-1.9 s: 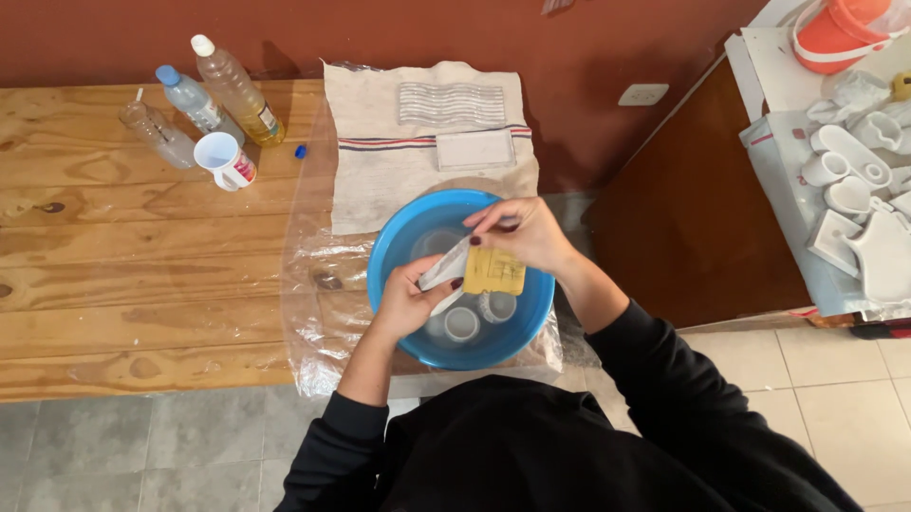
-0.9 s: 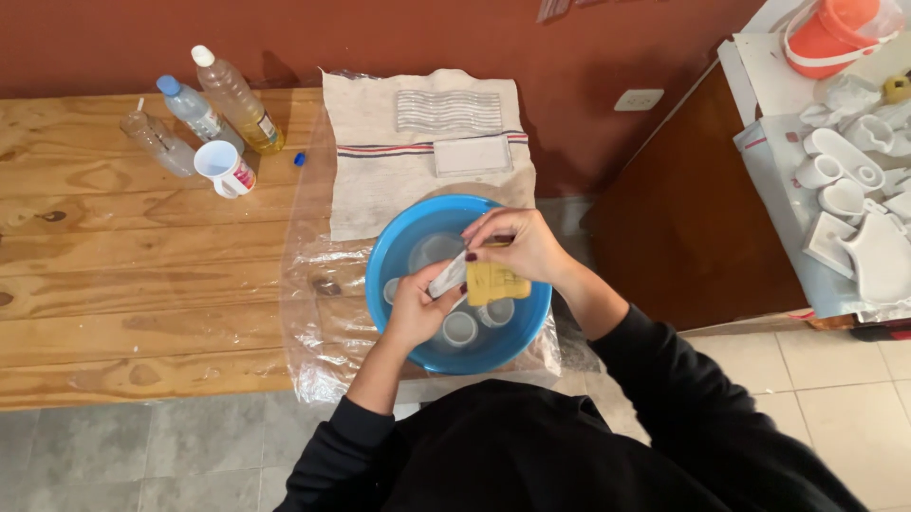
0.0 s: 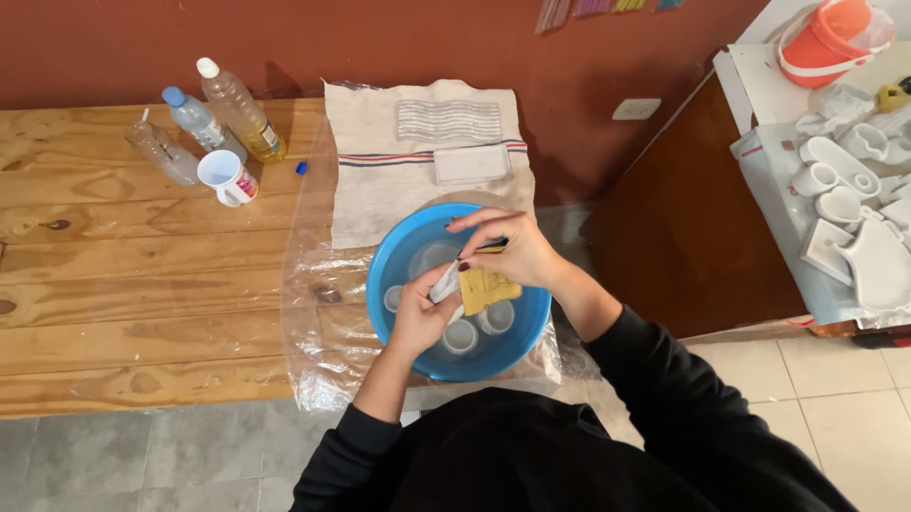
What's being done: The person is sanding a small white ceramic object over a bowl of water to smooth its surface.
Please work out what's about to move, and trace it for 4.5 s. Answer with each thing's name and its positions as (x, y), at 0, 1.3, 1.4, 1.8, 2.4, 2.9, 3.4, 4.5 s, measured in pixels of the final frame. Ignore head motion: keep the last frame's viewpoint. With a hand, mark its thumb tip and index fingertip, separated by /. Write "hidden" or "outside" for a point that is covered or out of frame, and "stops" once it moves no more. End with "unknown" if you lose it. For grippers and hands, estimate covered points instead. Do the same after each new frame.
white oval ceramic dish: (447, 284) (443, 263) (446, 267) (443, 268) (451, 267) (448, 278) (455, 252) (450, 261)
yellow and black sandpaper: (488, 286) (480, 268) (478, 271) (491, 269) (485, 274) (494, 271) (475, 295) (478, 250)
left hand: (463, 293)/(464, 266) (450, 274)/(445, 247) (452, 283)/(447, 255) (451, 283)/(449, 257) (455, 282)/(452, 255) (460, 290)/(460, 264) (455, 264)/(449, 240) (444, 262)/(445, 248)
right hand: (466, 265)/(468, 257) (487, 229)/(490, 225) (490, 234)/(492, 230) (475, 228)/(479, 227) (496, 230)/(497, 226) (473, 234)/(476, 231) (487, 263)/(486, 262) (489, 239)/(479, 220)

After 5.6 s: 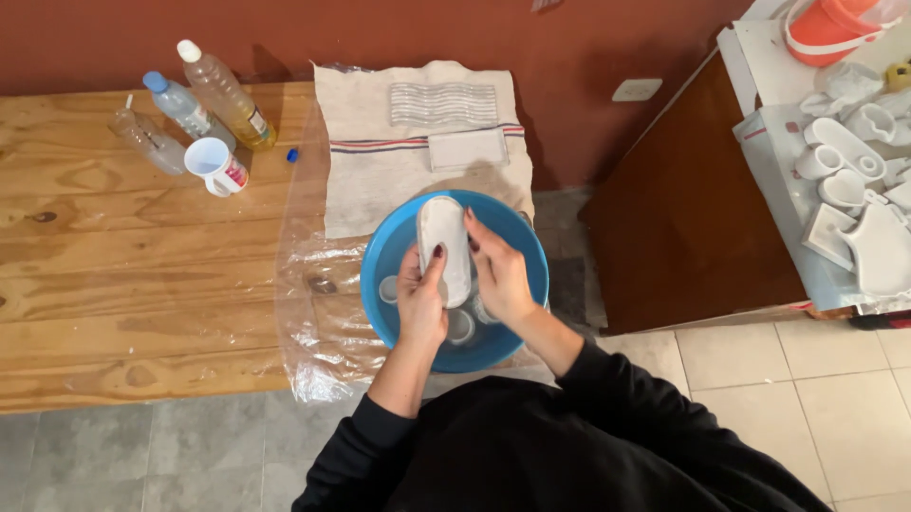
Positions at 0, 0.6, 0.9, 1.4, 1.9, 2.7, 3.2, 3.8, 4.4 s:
white oval ceramic dish: (446, 252) (445, 252) (434, 247) (435, 240) (432, 240) (445, 252) (448, 256) (443, 262) (444, 271)
yellow and black sandpaper: (471, 245) (469, 246) hidden hidden hidden hidden hidden (468, 214) (467, 218)
left hand: (438, 251)/(438, 235) (438, 252)/(439, 239) (426, 247)/(427, 236) (427, 238)/(428, 227) (425, 238)/(426, 226) (436, 250)/(438, 237) (442, 256)/(444, 244) (447, 267)/(443, 247) (457, 276)/(451, 251)
right hand: (478, 248)/(469, 218) (483, 252)/(468, 223) (479, 289)/(460, 261) (478, 282)/(462, 251) (483, 298)/(463, 269) (481, 259)/(469, 229) (486, 257)/(474, 228) (464, 249)/(437, 226) (476, 264)/(444, 239)

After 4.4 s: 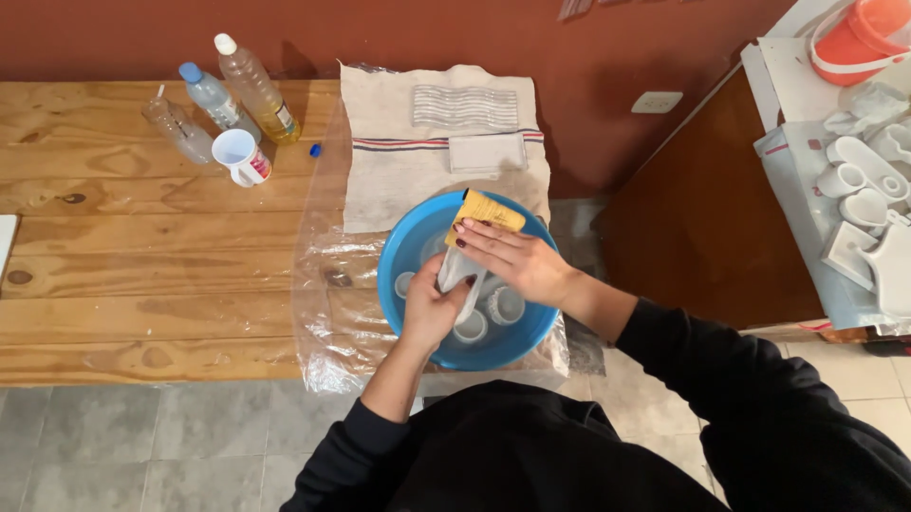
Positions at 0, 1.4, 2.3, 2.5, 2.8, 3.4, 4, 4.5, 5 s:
white oval ceramic dish: (458, 273) (453, 281) (470, 247) (470, 249) (468, 243) (473, 246) (473, 241) (478, 247) (478, 246)
yellow and black sandpaper: (485, 220) (480, 245) (524, 202) (512, 232) (500, 246) (481, 275) (479, 276) (493, 244) (493, 250)
left hand: (471, 279)/(466, 254) (466, 282)/(467, 257) (456, 279)/(460, 238) (458, 286)/(466, 244) (458, 284)/(464, 241) (477, 269)/(459, 229) (476, 270)/(463, 231) (472, 281)/(467, 235) (471, 280)/(469, 236)
right hand: (492, 267)/(462, 241) (490, 287)/(456, 268) (548, 224)/(539, 197) (510, 268)/(489, 248) (495, 290)/(475, 267) (489, 274)/(484, 246) (488, 287)/(481, 257) (499, 246)/(495, 216) (501, 242)/(496, 214)

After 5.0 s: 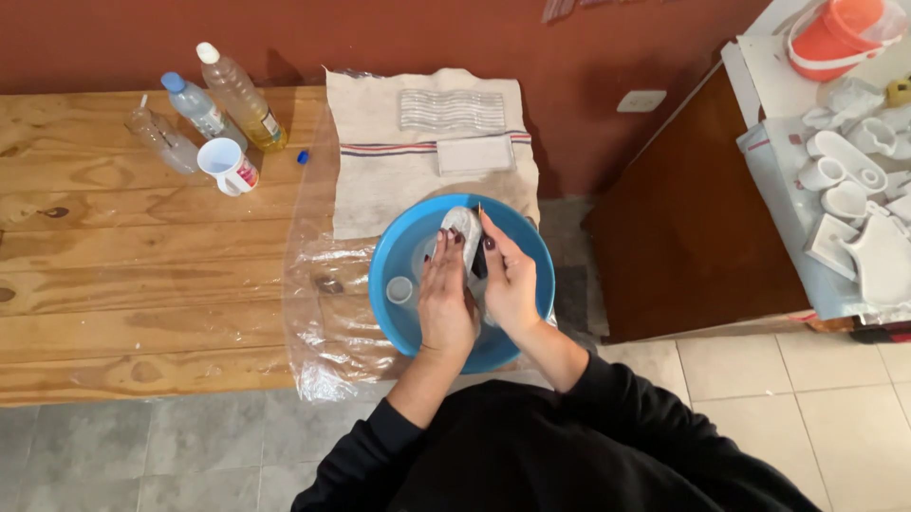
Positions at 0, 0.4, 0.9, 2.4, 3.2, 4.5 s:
white oval ceramic dish: (465, 247) (459, 239) (460, 244) (447, 238) (457, 258) (442, 265)
yellow and black sandpaper: (480, 250) (473, 264) (531, 248) (524, 269) (502, 243) (460, 267)
left hand: (459, 281)/(455, 238) (450, 276)/(449, 230) (450, 269)/(460, 243) (444, 263)/(452, 241) (449, 255)/(454, 241) (429, 257)/(442, 250)
right hand: (488, 242)/(482, 215) (488, 262)/(480, 235) (554, 245)/(547, 226) (534, 268)/(542, 245) (506, 255)/(510, 245) (480, 292)/(449, 271)

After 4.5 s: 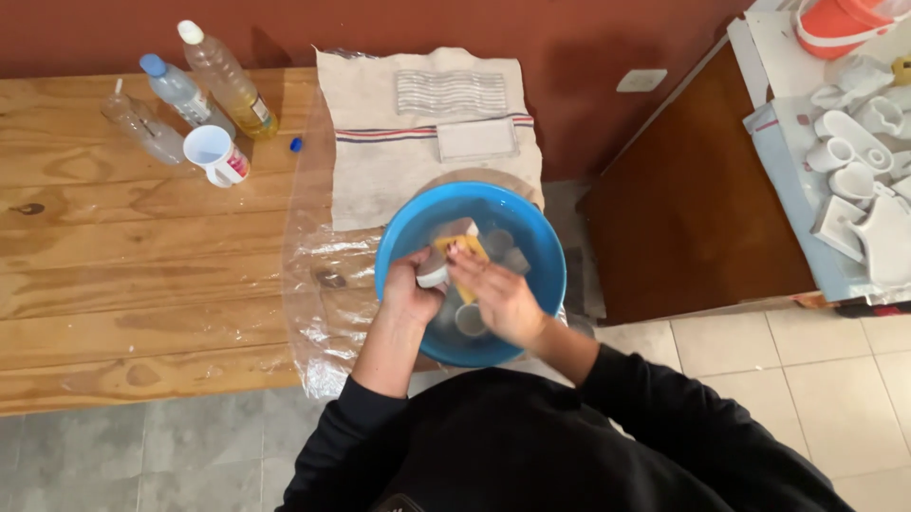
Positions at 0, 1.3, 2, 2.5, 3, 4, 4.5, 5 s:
white oval ceramic dish: (441, 256) (451, 253) (447, 256) (448, 254) (449, 247) (450, 241) stops
yellow and black sandpaper: (463, 260) (482, 260) (481, 267) (476, 279) (513, 241) (466, 275) (455, 262) (462, 271)
left hand: (427, 249)/(441, 241) (432, 247)/(446, 235) (430, 246)/(444, 237) (431, 248)/(443, 240) (432, 237)/(448, 225) (436, 239)/(454, 231) (435, 241)/(456, 230) (431, 243)/(448, 234)
right hand: (484, 285)/(452, 264) (507, 277)/(472, 266) (501, 283)/(470, 275) (489, 296)/(465, 285) (526, 231)/(516, 216) (479, 299)/(462, 280) (473, 287)/(453, 261) (474, 298)/(457, 276)

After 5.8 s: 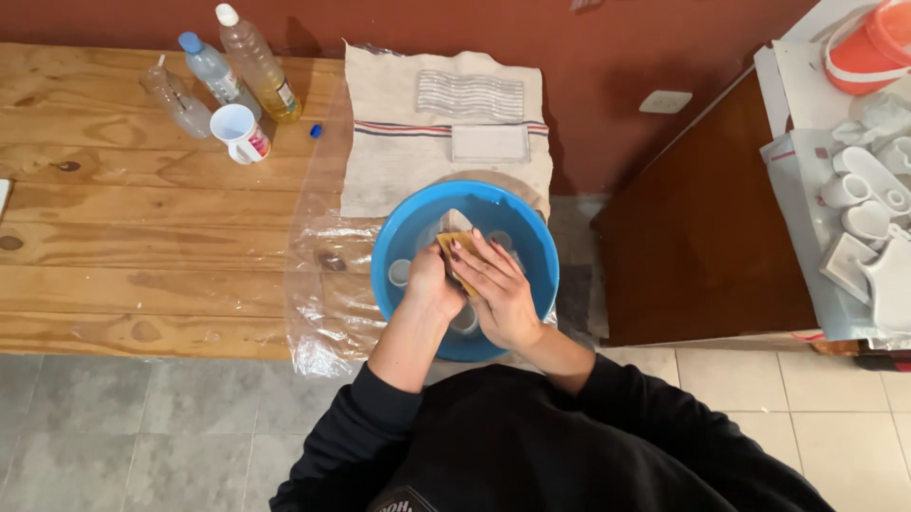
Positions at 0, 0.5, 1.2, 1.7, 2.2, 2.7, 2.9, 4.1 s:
white oval ceramic dish: (455, 228) (459, 252) (460, 235) (460, 248) (457, 226) (466, 255) (468, 231) (453, 220)
yellow and black sandpaper: (457, 256) (485, 272) (471, 261) (482, 275) (462, 253) (469, 216) (468, 251) (515, 258)
left hand: (441, 240)/(462, 230) (443, 241)/(465, 231) (452, 240)/(462, 227) (453, 242)/(455, 223) (435, 235)/(454, 217) (455, 245)/(460, 219) (450, 245)/(457, 223) (455, 230)/(446, 203)
right hand: (469, 287)/(453, 260) (491, 300)/(477, 282) (491, 286)/(469, 266) (496, 301)/(478, 281) (476, 285)/(459, 256) (484, 244)/(465, 210) (485, 288)/(463, 253) (530, 249)/(521, 245)

